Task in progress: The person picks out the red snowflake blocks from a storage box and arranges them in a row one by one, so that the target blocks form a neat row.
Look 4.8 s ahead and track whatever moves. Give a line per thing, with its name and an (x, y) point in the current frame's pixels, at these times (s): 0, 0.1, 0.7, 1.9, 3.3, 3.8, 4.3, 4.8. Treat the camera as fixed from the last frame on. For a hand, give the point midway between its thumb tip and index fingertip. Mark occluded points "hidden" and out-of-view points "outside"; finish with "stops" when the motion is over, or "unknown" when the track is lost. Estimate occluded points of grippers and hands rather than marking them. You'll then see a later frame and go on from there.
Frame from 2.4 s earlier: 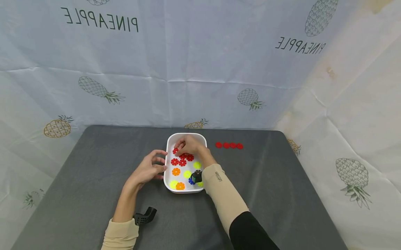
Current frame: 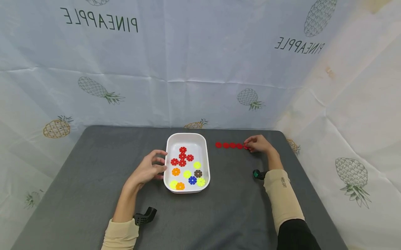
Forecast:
red snowflake block: (183, 149) (183, 149) (183, 149) (183, 150) (175, 150) (174, 151) (191, 131) (216, 146)
right hand: (246, 144) (247, 145) (243, 139) (176, 148) (172, 154) (173, 153) (190, 131) (216, 144)

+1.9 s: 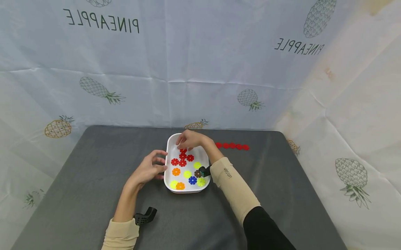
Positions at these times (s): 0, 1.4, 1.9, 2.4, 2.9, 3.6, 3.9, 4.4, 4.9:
red snowflake block: (183, 150) (175, 150) (174, 151) (192, 131) (216, 146) (220, 151) stops
right hand: (176, 148) (173, 154) (173, 153) (190, 131) (216, 144) (219, 151) (220, 153) (211, 143) (184, 144)

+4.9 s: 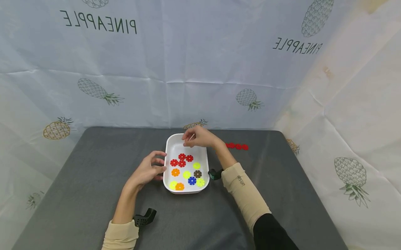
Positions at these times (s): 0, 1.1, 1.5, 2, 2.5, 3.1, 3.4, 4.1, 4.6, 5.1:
red snowflake block: (174, 162) (174, 163) (173, 161) (173, 154) (173, 148) (196, 135) (217, 140) (227, 151) stops
right hand: (183, 144) (171, 164) (172, 163) (172, 155) (174, 149) (195, 136) (216, 139) (226, 151) (224, 150) (203, 141)

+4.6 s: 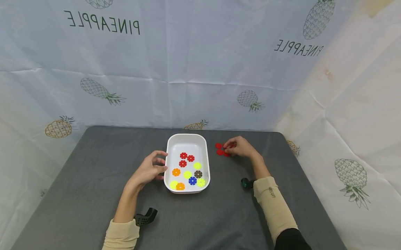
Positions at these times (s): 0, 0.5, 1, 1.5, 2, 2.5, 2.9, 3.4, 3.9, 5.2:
red snowflake block: (184, 156) (184, 156) (184, 156) (178, 155) (175, 155) (175, 154) (175, 155) (181, 144) (211, 138) (234, 154)
right hand: (225, 150) (204, 142) (179, 151) (175, 154) (174, 157) (174, 157) (175, 156) (181, 144) (210, 138) (229, 148)

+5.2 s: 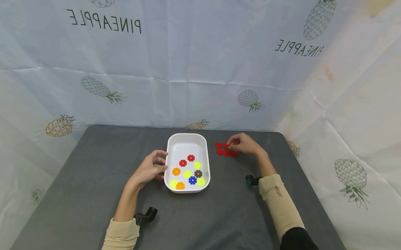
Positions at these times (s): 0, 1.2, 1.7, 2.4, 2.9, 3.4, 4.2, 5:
red snowflake block: (191, 158) (190, 158) (179, 157) (176, 153) (176, 153) (176, 153) (182, 141) (235, 146)
right hand: (229, 148) (180, 156) (178, 156) (174, 155) (174, 156) (175, 155) (179, 143) (234, 145)

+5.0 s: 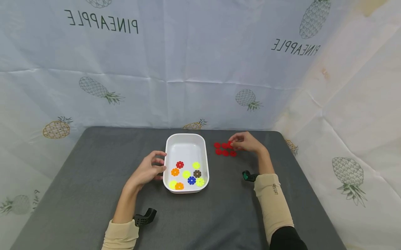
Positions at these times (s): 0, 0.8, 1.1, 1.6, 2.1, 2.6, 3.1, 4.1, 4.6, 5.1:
red snowflake block: (231, 144) (240, 154) stops
red snowflake block: (180, 165) (180, 165) (180, 165) (180, 165) (180, 165) (176, 161) (172, 155) stops
right hand: (231, 144) (241, 152) (237, 149) (209, 143) (176, 157) (170, 159) (172, 155) (171, 157) (169, 154) (172, 156)

